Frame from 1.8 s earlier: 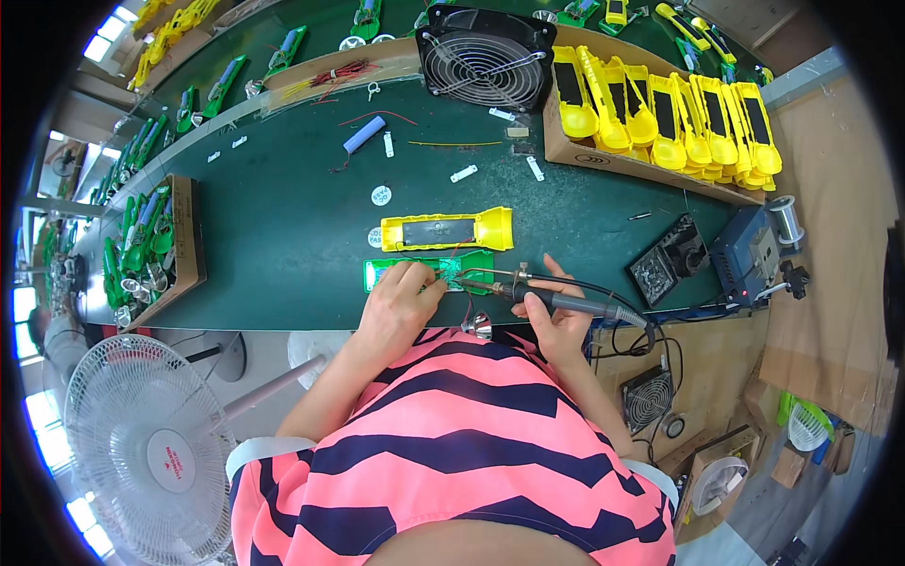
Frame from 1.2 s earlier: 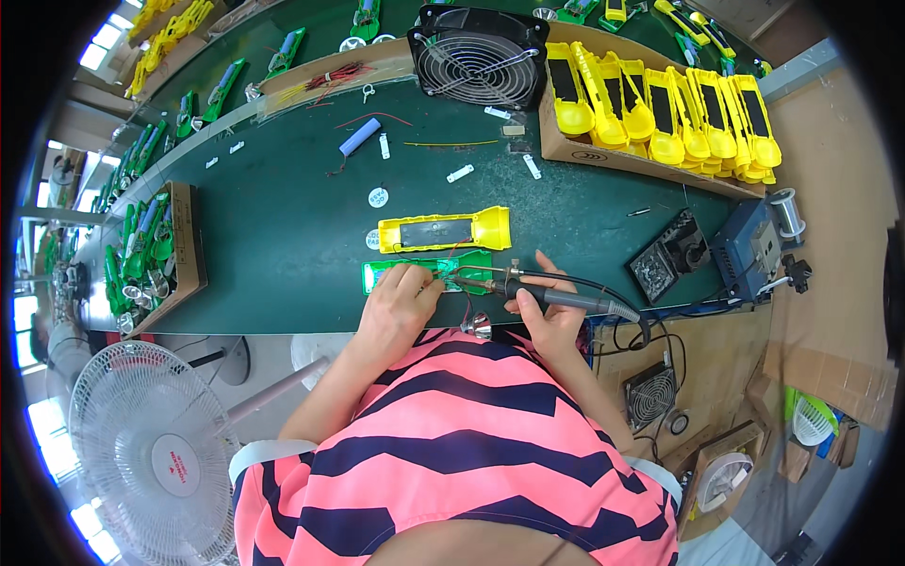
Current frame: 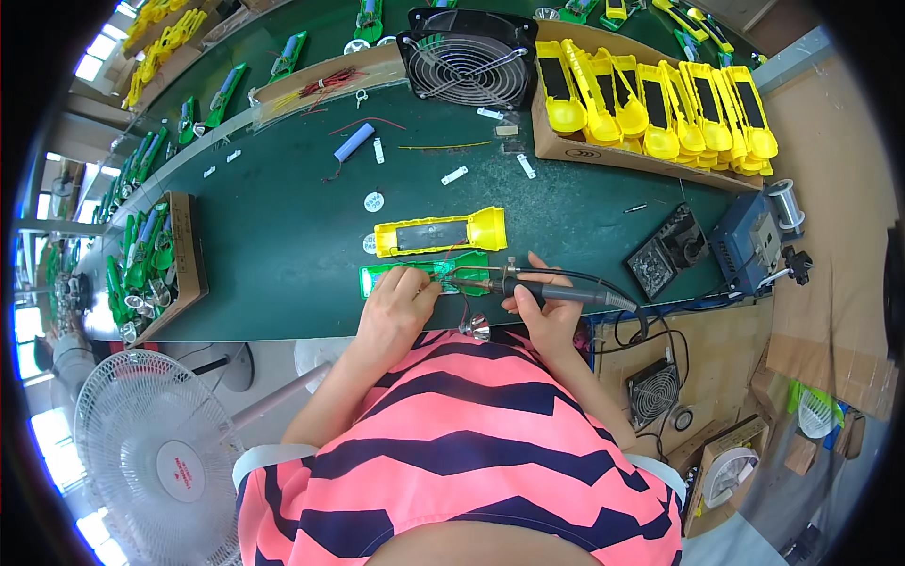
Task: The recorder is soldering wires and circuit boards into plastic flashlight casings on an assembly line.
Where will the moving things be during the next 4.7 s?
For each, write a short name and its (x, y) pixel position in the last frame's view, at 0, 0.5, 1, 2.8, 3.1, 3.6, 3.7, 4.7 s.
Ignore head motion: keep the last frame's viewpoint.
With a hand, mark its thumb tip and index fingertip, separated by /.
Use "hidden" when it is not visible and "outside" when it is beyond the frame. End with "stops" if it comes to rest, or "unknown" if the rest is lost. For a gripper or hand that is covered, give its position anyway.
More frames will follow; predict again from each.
grey soldering iron: (552, 291) (558, 291) (569, 291) (638, 295) (656, 285) (788, 203) (782, 193) (544, 291)
yellow flashlight casing half: (440, 233) (440, 233) (440, 233) outside outside stops
green flashlight casing with circuit board: (427, 276) (427, 275) (429, 275) outside outside stops
green flashlight casing with circuit board: (397, 18) (397, 18) (397, 18) (397, 18) outside (421, 69) (398, 236) (410, 304)
yellow flashlight casing half: (749, 112) (749, 112) (749, 112) (749, 112) (749, 112) (755, 121) (750, 119) (458, 270)
left hand: (426, 301)/(433, 287) (427, 300)/(433, 286) (428, 300)/(434, 286) (440, 24)/outside (469, 20)/(488, 19) (453, 161)/(453, 132) (443, 259)/(439, 233) (412, 258)/(413, 255)
right hand: (513, 291)/(519, 277) (520, 291)/(525, 274) (534, 289)/(539, 272) (615, 281)/(625, 273) (642, 282)/(658, 270) (765, 163)/(793, 154) (765, 161)/(784, 145) (516, 277)/(523, 263)

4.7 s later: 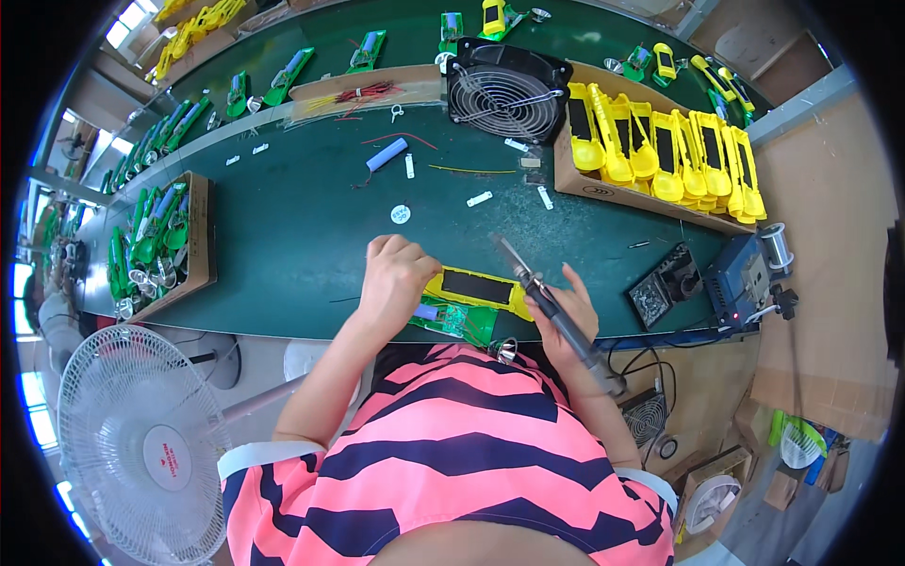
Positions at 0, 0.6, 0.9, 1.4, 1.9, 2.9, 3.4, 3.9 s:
grey soldering iron: (556, 314) (550, 281) (550, 282) (571, 314) (565, 309) (580, 306) (566, 282) (581, 296)
yellow flashlight casing half: (475, 289) (474, 285) (474, 285) (479, 286) (480, 287) (450, 278) stops
left hand: (431, 273)/(433, 271) (433, 279)/(434, 282) (431, 281)/(433, 283) (432, 278)/(432, 280) (442, 278)/(443, 273) (453, 287)/(457, 284) stops
right hand: (531, 300)/(539, 287) (521, 280)/(518, 275) (519, 281)/(518, 275) (549, 307)/(560, 288) (531, 315)/(548, 280) (537, 302)/(548, 281) (535, 287)/(536, 276) (548, 297)/(547, 285)

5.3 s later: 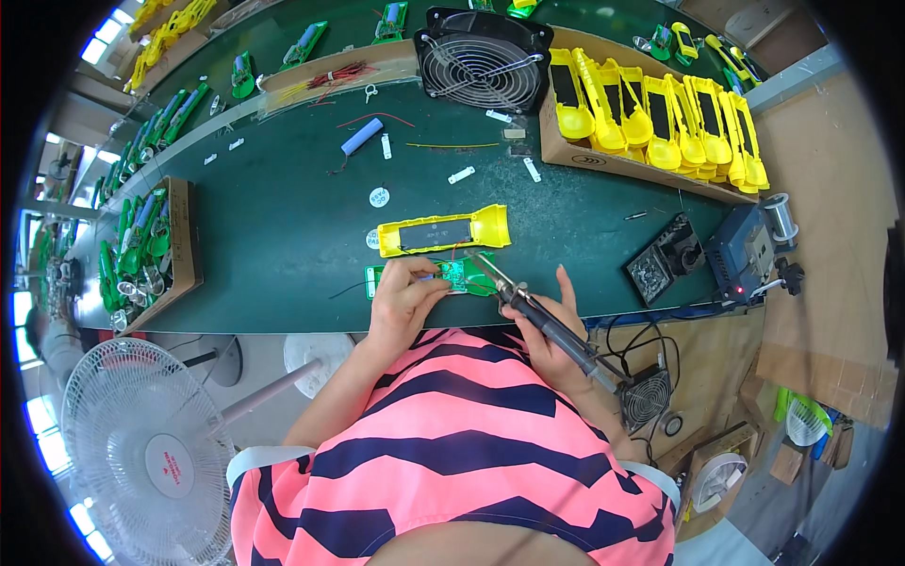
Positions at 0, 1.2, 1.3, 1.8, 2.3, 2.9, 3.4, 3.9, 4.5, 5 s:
grey soldering iron: (549, 325) (557, 310) (565, 311) (572, 313) (567, 312) (570, 304) (564, 296) (581, 298) (621, 303) (650, 290)
green flashlight casing with circuit board: (436, 279) (436, 278) (437, 277) (435, 279) (437, 276) (434, 276) (435, 276) (434, 276) (433, 274) (454, 239)
yellow flashlight casing half: (443, 232) (443, 232) (443, 232) (443, 232) (443, 232) (443, 232) (443, 232) (443, 232) (433, 229) (432, 211)
left hand: (441, 294)/(443, 285) (436, 288)/(432, 286) (435, 288)/(431, 286) (436, 287)/(433, 273) (390, 294)/(402, 268) (432, 302)/(442, 288) (434, 298)/(443, 286) (435, 294)/(443, 285) (372, 226)/(382, 209) (393, 246)/(368, 220)
right hand: (513, 317)/(518, 301) (526, 302)/(533, 286) (533, 302)/(540, 286) (540, 303)/(545, 291) (534, 305)/(539, 291) (535, 298)/(539, 285) (529, 292)/(533, 279) (549, 291)/(554, 278) (602, 292)/(608, 279) (634, 276)/(639, 266)

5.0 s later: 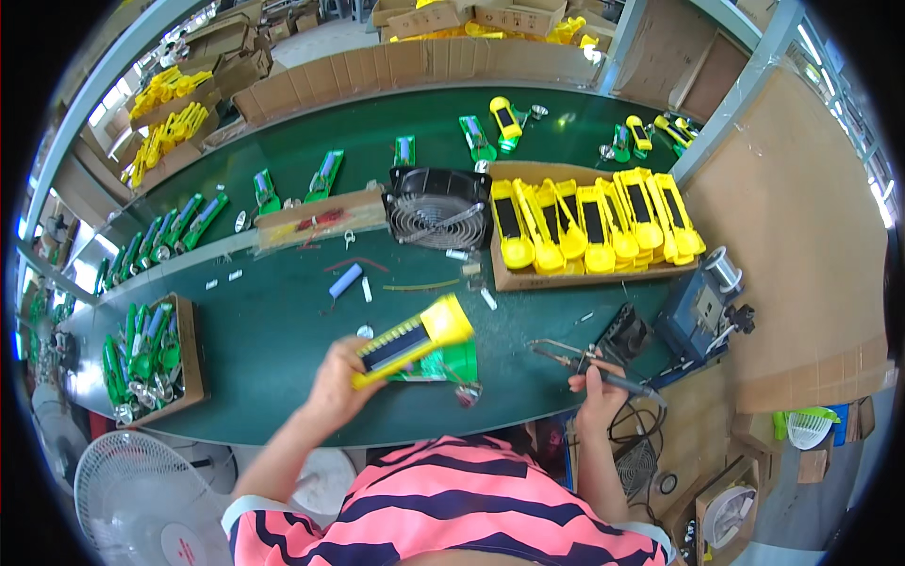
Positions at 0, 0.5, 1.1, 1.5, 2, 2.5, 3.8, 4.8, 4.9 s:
grey soldering iron: (605, 376) (610, 380) (594, 315) (569, 251) (538, 395) (523, 409) (532, 408) (525, 401) (523, 399)
green flashlight casing with circuit board: (428, 366) (397, 129) (411, 153) stops
yellow flashlight casing half: (407, 344) (379, 132) (398, 151) stops
green flashlight casing with circuit board: (404, 153) (404, 153) (406, 109) (417, 403) (412, 411) stops
yellow flashlight casing half: hidden hidden hidden (550, 214) (481, 348) (450, 380) stops
left hand: (378, 376)/(356, 356) (382, 160)/(362, 141) (374, 123)/(391, 90) (391, 407)/(390, 387) (443, 375)/(444, 360) (398, 373)/(400, 371) (398, 373)/(407, 370) (436, 406)/(443, 398) (440, 404)/(444, 398)
right hand: (588, 368)/(592, 359) (588, 372)/(594, 363) (566, 302)/(586, 281) (551, 245)/(562, 213) (517, 387)/(523, 365) (490, 405)/(497, 387) (506, 402)/(514, 383) (498, 412)/(509, 377) (496, 406)/(504, 372)

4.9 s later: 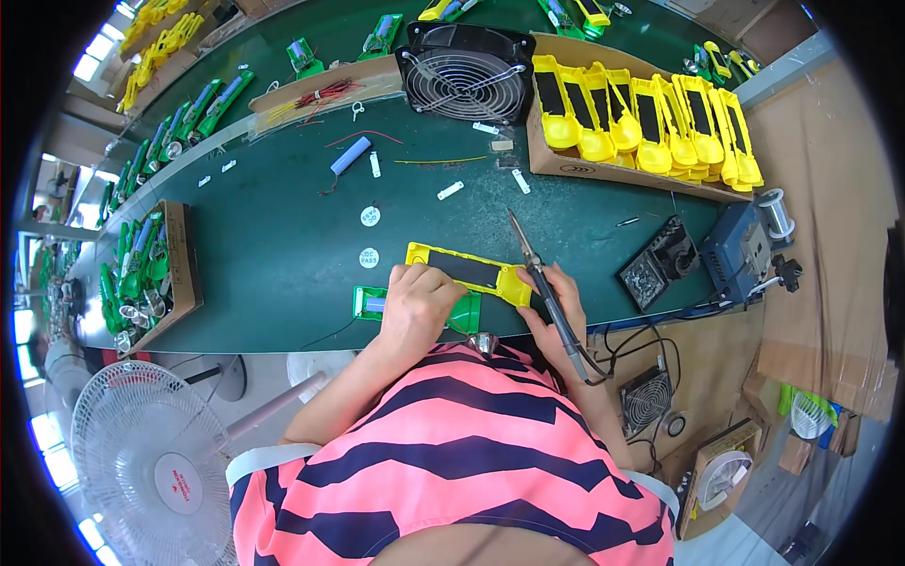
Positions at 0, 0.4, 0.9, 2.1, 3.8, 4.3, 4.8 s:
grey soldering iron: (552, 303) (558, 307) (568, 270) (515, 300) (575, 327) (572, 331) (567, 332)
green flashlight casing with circuit board: (419, 307) (419, 307) (419, 307) (435, 296) stops
yellow flashlight casing half: (468, 273) (442, 269) (442, 267) (447, 253) stops
left hand: (455, 299)/(460, 293) (449, 277)/(454, 275) (449, 275)/(452, 274) (423, 317)/(437, 291) (441, 301)/(438, 298) (442, 303)/(435, 283) (402, 315)/(408, 294)
right hand: (519, 307)/(533, 268) (517, 301)/(526, 274) (533, 275)/(535, 263) (481, 319)/(490, 262) (538, 321)/(547, 304) (537, 326)/(543, 309) (532, 326)/(536, 311)

